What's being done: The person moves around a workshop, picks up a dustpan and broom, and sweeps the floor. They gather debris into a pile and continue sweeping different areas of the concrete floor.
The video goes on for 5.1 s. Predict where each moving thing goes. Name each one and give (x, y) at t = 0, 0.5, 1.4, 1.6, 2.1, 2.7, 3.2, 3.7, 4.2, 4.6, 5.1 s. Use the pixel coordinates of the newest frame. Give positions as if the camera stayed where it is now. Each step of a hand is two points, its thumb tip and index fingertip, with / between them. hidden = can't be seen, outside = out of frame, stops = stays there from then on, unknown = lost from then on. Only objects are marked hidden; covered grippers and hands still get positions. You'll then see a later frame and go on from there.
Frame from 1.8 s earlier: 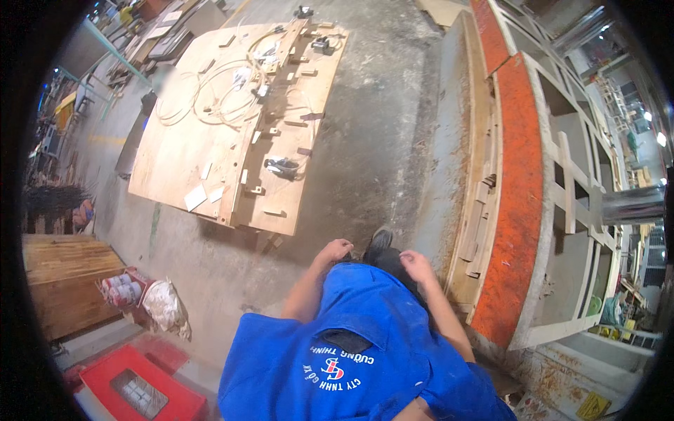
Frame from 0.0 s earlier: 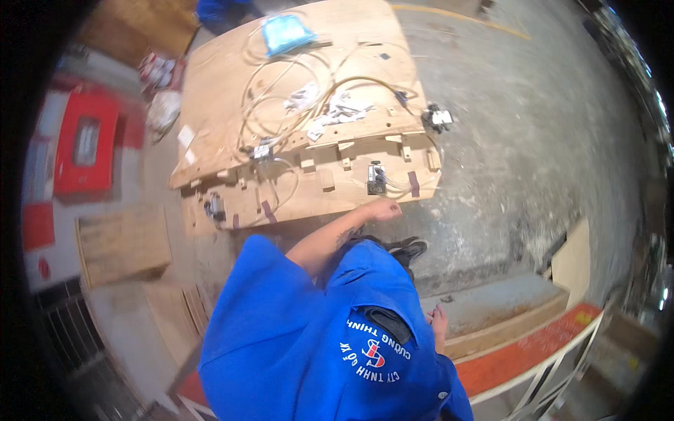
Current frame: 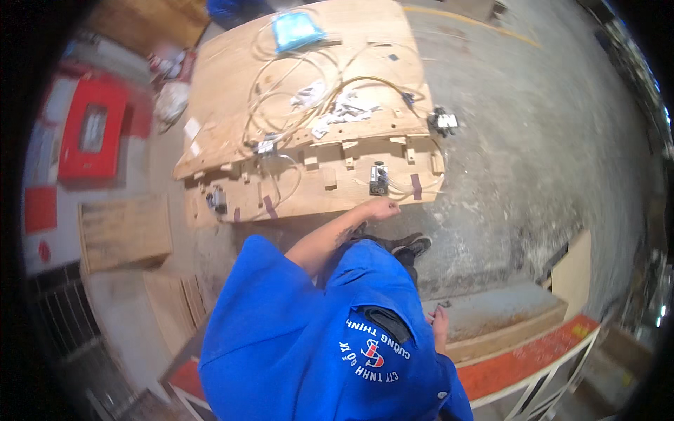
thin metal rod: hidden hidden hidden hidden hidden hidden hidden hidden (394, 177) (430, 145) (571, 322)
left hand: (400, 212)/(399, 211) (366, 245)/(359, 245) (246, 138)/(238, 128) (279, 116)/(276, 102) (298, 128)/(295, 117) (291, 113)/(287, 112) (292, 113)/(293, 114) (275, 79)/(282, 81) (388, 180)/(392, 190) (359, 180)/(356, 169) (540, 308)/(543, 293)
right hand: (436, 309)/(438, 303) (497, 211)/(496, 216) (477, 243)/(475, 245) (460, 242)/(459, 240) (464, 229)/(464, 222) (453, 247)/(453, 241) (454, 251)/(456, 247) (456, 231)/(457, 224) (405, 172)/(403, 170) (439, 157)/(435, 154) (585, 324)/(587, 320)

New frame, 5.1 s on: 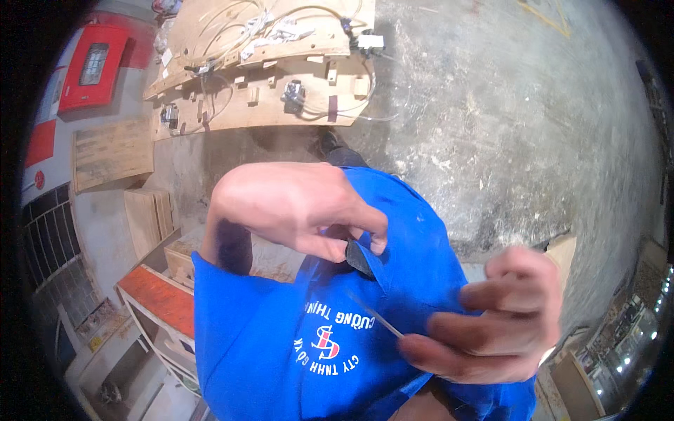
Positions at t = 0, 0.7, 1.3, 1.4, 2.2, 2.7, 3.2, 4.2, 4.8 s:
left hand: (349, 264)/(376, 246) (473, 93)/(469, 93) (491, 31)/(484, 34) (479, 22)/(472, 26) (508, 59)/(503, 71) outside outside outside outside
right hand: (427, 344)/(423, 338) (520, 162)/(518, 153) (532, 151)/(528, 151) (533, 128)/(529, 126) (519, 3)/(515, 4) (535, 28)/(537, 34) outside outside outside

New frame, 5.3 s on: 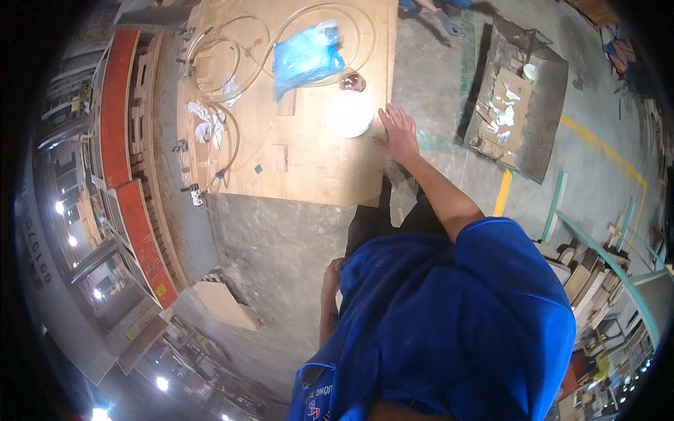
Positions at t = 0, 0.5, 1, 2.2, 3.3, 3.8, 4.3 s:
white plastic cup: (351, 114) (351, 114) (351, 114) (351, 114) (333, 107) (253, 21) (333, 102)
left hand: (343, 257)/(345, 254) (356, 250)/(355, 249) (367, 257)/(365, 254) (340, 249)/(341, 248) (347, 241)/(347, 245) (356, 231)/(354, 227) (357, 243)/(358, 240)
right hand: (378, 137)/(381, 110) (394, 152)/(390, 138) (382, 170)/(374, 156) (444, 238)/(456, 217) (340, 125)/(340, 88) (274, 31)/(252, 16) (332, 123)/(335, 78)

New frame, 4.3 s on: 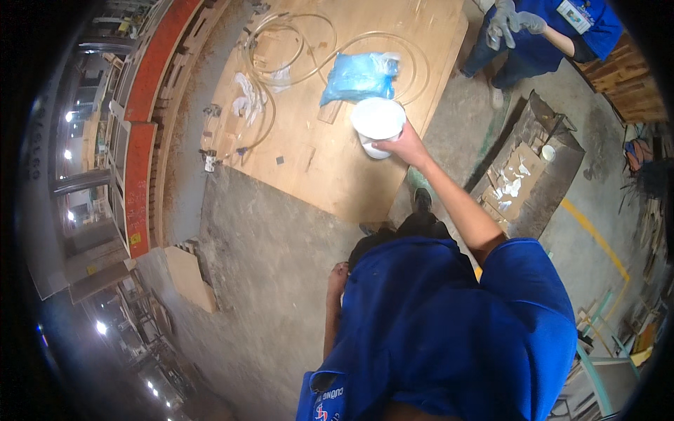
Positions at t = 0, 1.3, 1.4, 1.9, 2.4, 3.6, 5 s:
white plastic cup: (378, 126) (371, 142) stops
left hand: (349, 257)/(350, 256) (351, 264)/(352, 263) (351, 263)/(351, 262) (354, 264)/(354, 263) (356, 276)/(355, 275) (356, 272)/(355, 270) (360, 251)/(357, 251)
right hand: (372, 144)/(386, 107) (426, 182)/(427, 173) (431, 186)/(432, 178) (423, 158)/(429, 144) (390, 126)/(408, 97) (394, 119)/(407, 88) (449, 215)/(452, 213)

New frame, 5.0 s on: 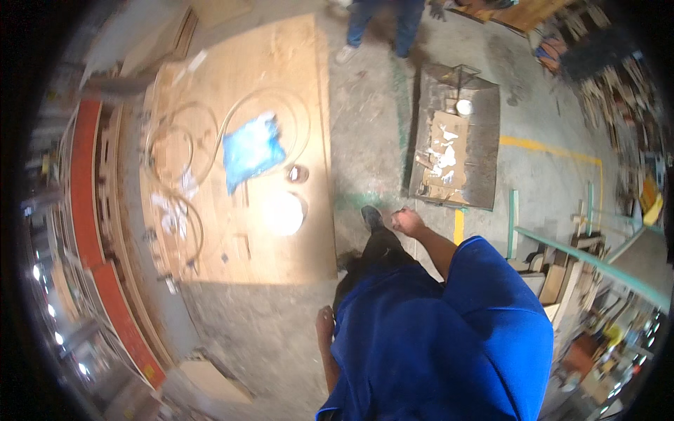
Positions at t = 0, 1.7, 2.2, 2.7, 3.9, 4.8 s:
left hand: (331, 303)/(330, 303) (318, 321)/(317, 317) (329, 353)/(328, 351) (372, 381)/(369, 375) outside/(417, 417) outside/(376, 419)
right hand: (394, 226)/(397, 223) (423, 325)/(428, 328) (409, 296)/(411, 290) (443, 332)/(447, 331) (374, 403)/(371, 396) (407, 378)/(409, 373)

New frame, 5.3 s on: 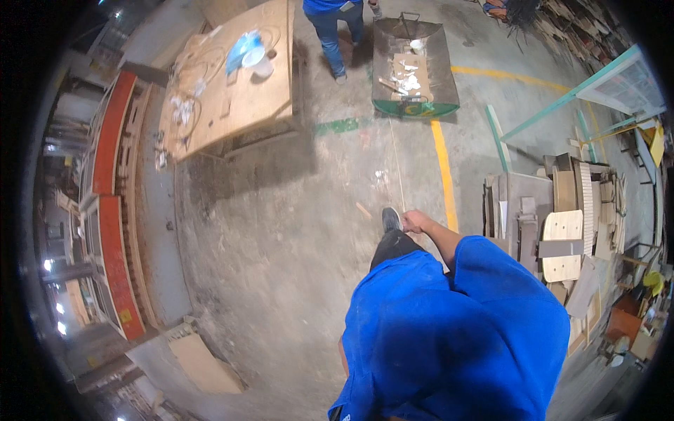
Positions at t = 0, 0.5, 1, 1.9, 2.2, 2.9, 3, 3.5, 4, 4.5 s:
green metal scrap bin with handles: (413, 69) (413, 69) (413, 69) (413, 69) (404, 75) (400, 54) (401, 51) (377, 34) (349, 23) (316, 11)
left hand: (358, 326)/(358, 325) (308, 203)/(309, 207) (300, 155)/(298, 163) (341, 90)/(337, 97) (333, 121)/(331, 126) (333, 135)/(332, 143) (330, 144)/(330, 151) (376, 226)/(383, 228) (426, 310)/(431, 311) (346, 234)/(346, 238)
right hand: (404, 232)/(407, 226) (413, 153)/(413, 152) (418, 168)/(424, 172) (425, 93)/(427, 89) (406, 108)/(411, 110) (407, 96)/(410, 95) (408, 97)/(415, 97) (402, 70)/(403, 65) (346, 13)/(353, 5) outside

